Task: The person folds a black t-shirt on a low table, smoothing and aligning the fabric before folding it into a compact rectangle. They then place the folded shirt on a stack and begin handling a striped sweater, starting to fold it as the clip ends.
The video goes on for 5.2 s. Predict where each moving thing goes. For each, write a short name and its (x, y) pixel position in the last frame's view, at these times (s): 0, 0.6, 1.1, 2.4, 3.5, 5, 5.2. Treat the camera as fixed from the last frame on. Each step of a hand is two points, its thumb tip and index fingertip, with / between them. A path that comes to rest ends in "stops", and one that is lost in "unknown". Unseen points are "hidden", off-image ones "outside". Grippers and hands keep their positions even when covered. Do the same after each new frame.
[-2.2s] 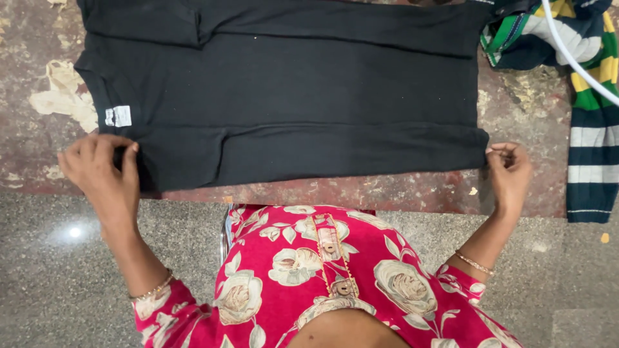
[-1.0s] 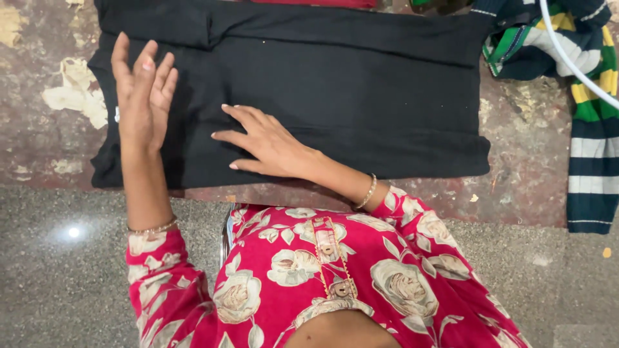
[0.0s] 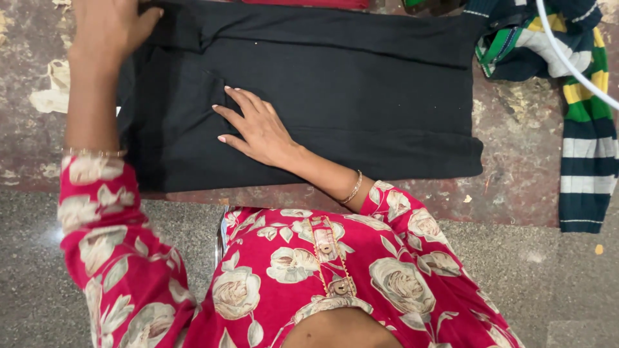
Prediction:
right hand: (223, 140)/(217, 107) (224, 141)/(218, 109) (225, 141)/(218, 107) (296, 122)/(290, 93) (213, 104)/(206, 98) (431, 131)/(470, 111) (354, 159)/(369, 118)

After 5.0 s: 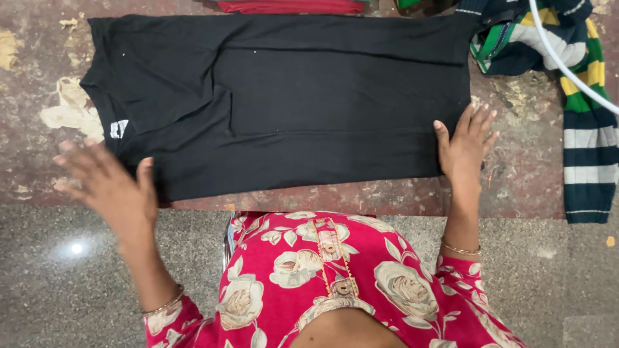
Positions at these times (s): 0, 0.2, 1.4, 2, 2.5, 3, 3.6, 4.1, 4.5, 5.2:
left hand: (154, 156)/(95, 137) (259, 162)/(228, 120) (202, 124)/(191, 106) (219, 108)/(216, 105) (125, 44)/(94, 18) outside (145, 89)/(132, 67) (132, 181)/(108, 173) (125, 190)/(96, 194) (92, 188)/(75, 179)
right hand: (430, 123)/(468, 101) (354, 153)/(367, 112) (482, 142)/(489, 139) (479, 144)/(482, 142) (402, 105)/(403, 97) (229, 129)/(218, 107) (284, 153)/(274, 115) (458, 158)/(475, 141) (467, 162)/(489, 150) (467, 169)/(483, 173)

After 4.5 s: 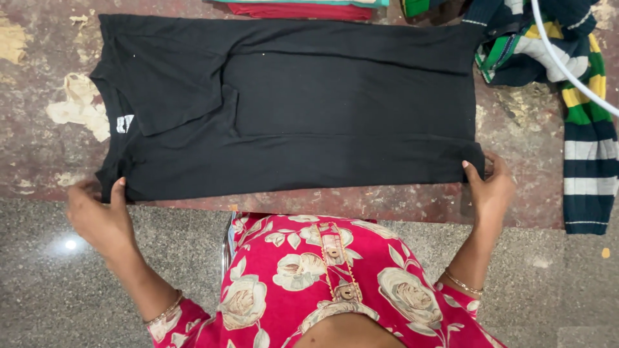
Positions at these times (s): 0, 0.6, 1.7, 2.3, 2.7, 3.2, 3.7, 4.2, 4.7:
black t-shirt: (288, 104) (288, 105) (288, 109) (284, 79) (282, 75) (284, 70) stops
left hand: (124, 182)/(94, 186) (91, 179)/(73, 170) (71, 189)/(62, 182) (48, 50)/(39, 45) (80, 38)/(70, 31) (81, 27)/(68, 18) (96, 36)/(73, 15) (240, 79)/(219, 40) (94, 52)/(32, 31)
right hand: (466, 164)/(487, 152) (465, 171)/(480, 175) (512, 171)/(508, 169) (497, 62)/(500, 57) (471, 47)/(486, 53) (484, 35)/(493, 47) (487, 48)/(495, 30) (339, 81)/(355, 40) (453, 82)/(494, 59)

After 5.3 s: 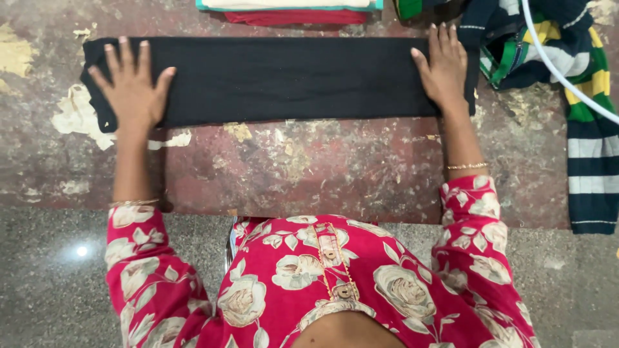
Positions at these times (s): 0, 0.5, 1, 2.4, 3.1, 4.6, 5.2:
black t-shirt: (280, 79) (281, 79) (279, 73) (265, 85) (256, 88) (221, 83) (219, 81)
left hand: (173, 67)/(142, 40) (127, 63)/(79, 31) (101, 58)/(92, 50) (181, 64)/(133, 30) (377, 130)/(374, 88) (315, 64)/(302, 36) (304, 56)/(287, 18)
right hand: (408, 48)/(429, 20) (433, 60)/(441, 38) (455, 66)/(472, 54) (449, 72)/(474, 48) (433, 77)/(460, 65) (338, 104)/(350, 58) (353, 95)/(356, 65)

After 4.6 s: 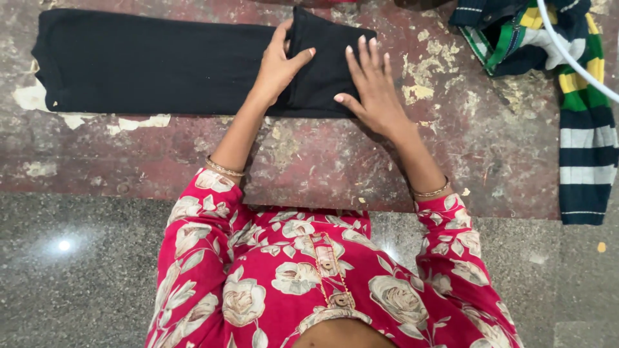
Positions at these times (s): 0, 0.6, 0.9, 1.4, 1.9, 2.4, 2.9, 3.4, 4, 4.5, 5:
black t-shirt: (208, 69) (207, 67) (207, 70) (209, 67) (298, 73) (297, 74) (262, 69) (245, 67) stops
left hand: (311, 53)/(297, 21) (300, 44)/(284, 1) (341, 95)/(330, 46) (341, 80)/(319, 27) (366, 126)/(366, 81) (371, 121)/(370, 74) (304, 34)/(344, 30) (292, 34)/outside (271, 26)/(261, 23) (327, 77)/(321, 29) (264, 25)/outside
right hand: (334, 98)/(348, 49) (349, 89)/(354, 56) (367, 76)/(378, 53) (375, 80)/(367, 60) (452, 61)/(446, 49) (450, 65)/(446, 44) (445, 62)/(410, 22) (336, 102)/(339, 55) (348, 111)/(323, 84) (322, 119)/(328, 71) (316, 120)/(318, 72)

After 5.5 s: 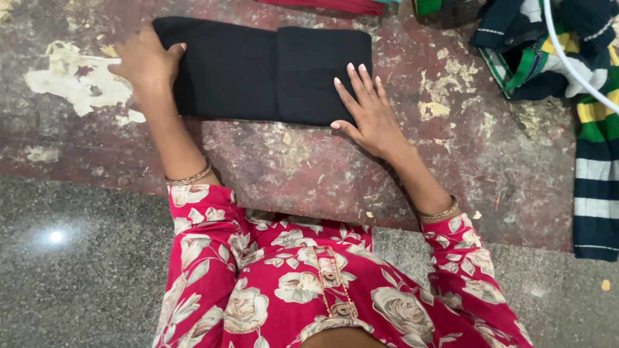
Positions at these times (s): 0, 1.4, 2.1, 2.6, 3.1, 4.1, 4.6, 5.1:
black t-shirt: (259, 72) (298, 73) (292, 73) (294, 74) (299, 78) (320, 78) (313, 74) (304, 75)
left hand: (182, 47)/(141, 22) (285, 109)/(271, 26) (249, 56)/(253, 22) (264, 119)/(260, 38) (240, 52)/(229, 12) (298, 59)/(281, 22) (278, 36)/(268, 10) (303, 102)/(294, 41)
right hand: (331, 125)/(337, 80) (332, 134)/(339, 81) (283, 126)/(280, 83) (294, 110)/(291, 72) (340, 60)/(339, 52) (396, 43)/(395, 33) (290, 124)/(288, 84) (311, 92)/(322, 48)

